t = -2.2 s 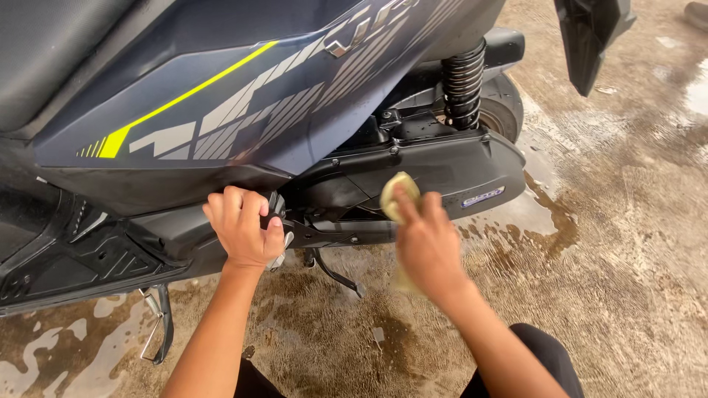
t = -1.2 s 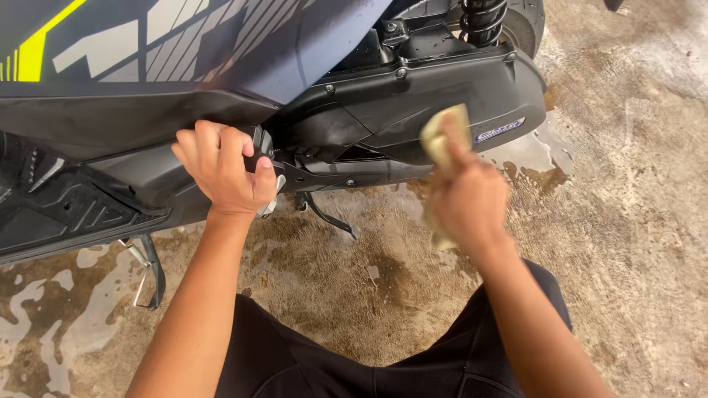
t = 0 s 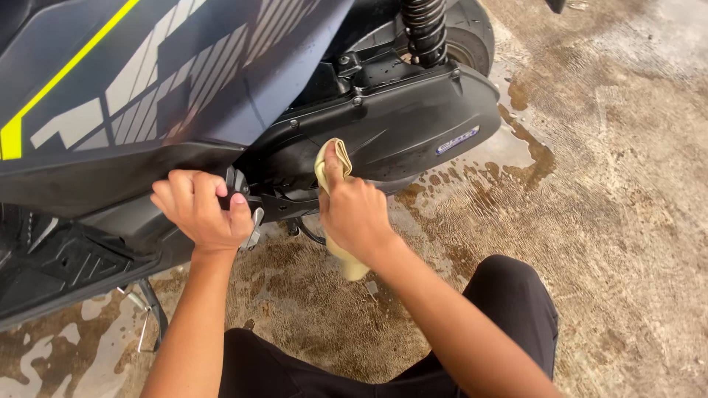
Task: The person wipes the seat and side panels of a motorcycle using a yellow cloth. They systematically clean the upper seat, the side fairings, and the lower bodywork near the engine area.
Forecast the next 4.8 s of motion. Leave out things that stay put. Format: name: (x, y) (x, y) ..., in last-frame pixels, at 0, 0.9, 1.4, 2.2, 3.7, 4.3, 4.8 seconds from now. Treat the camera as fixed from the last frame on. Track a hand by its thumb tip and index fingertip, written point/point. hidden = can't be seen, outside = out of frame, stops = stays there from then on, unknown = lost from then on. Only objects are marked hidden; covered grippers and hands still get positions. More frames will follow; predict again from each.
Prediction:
yellow cloth: (335, 182) (443, 105) (449, 98) (360, 169) (307, 187) (325, 196) (332, 160)
left hand: (242, 189)/(224, 194) (240, 188)/(220, 193) (242, 188)/(223, 192) (328, 158)/(332, 123) (354, 243)/(353, 224) (378, 292)/(372, 288) (365, 294)/(359, 276)
right hand: (334, 189)/(346, 143) (431, 121)/(448, 94) (438, 123)/(444, 94) (344, 148)/(348, 107) (323, 209)/(301, 170) (342, 215)/(315, 187) (333, 196)/(316, 157)

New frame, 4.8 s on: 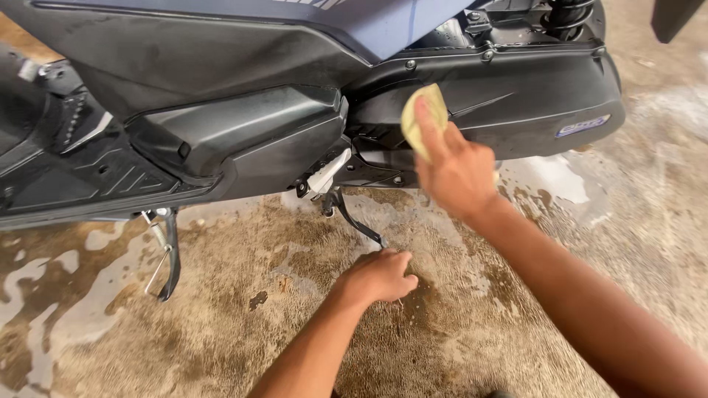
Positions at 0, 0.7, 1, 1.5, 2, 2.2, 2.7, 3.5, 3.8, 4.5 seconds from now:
yellow cloth: (426, 122) (386, 131) (385, 136) (396, 109) (454, 105) (374, 123) (358, 139) (502, 196) (510, 214) (491, 272)
left hand: (410, 280)/(401, 262) (428, 288)/(432, 267) (406, 306)/(402, 298) (405, 310)/(400, 305) (408, 309)/(405, 300) (419, 308)/(418, 297) (422, 283)/(421, 281) (520, 215)/(504, 183) (501, 204)/(498, 205) (538, 245)/(515, 254)
right hand: (411, 163)/(412, 113) (384, 169)/(397, 121) (387, 172)/(388, 118) (391, 149)/(396, 106) (447, 125)/(463, 87) (386, 159)/(377, 118) (369, 172)/(356, 116) (506, 200)/(522, 136) (531, 233)/(509, 199) (497, 307)/(466, 259)

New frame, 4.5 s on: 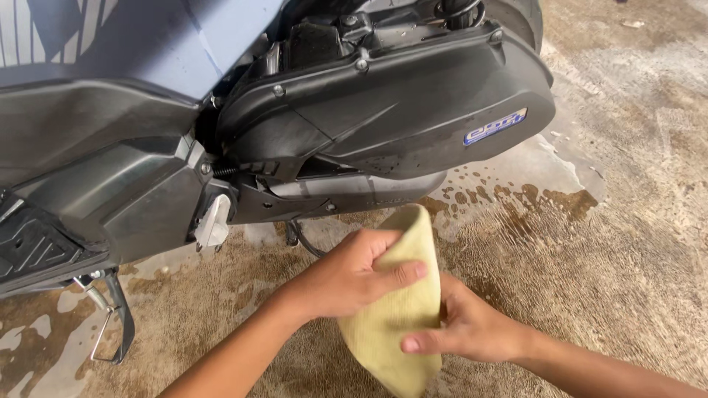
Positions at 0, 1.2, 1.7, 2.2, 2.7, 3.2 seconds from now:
yellow cloth: (398, 304) (394, 242) (305, 204) (395, 203) (349, 205) (338, 202)
left hand: (428, 274)/(421, 280) (338, 237)/(325, 237) (275, 202)/(289, 207) (387, 206)/(389, 204) (338, 198)/(335, 195) (329, 195)/(335, 197)
right hand: (407, 344)/(390, 285) (414, 247)/(411, 239) (330, 215)/(286, 199) (419, 211)/(391, 188) (357, 226)/(344, 187) (345, 212)/(340, 174)

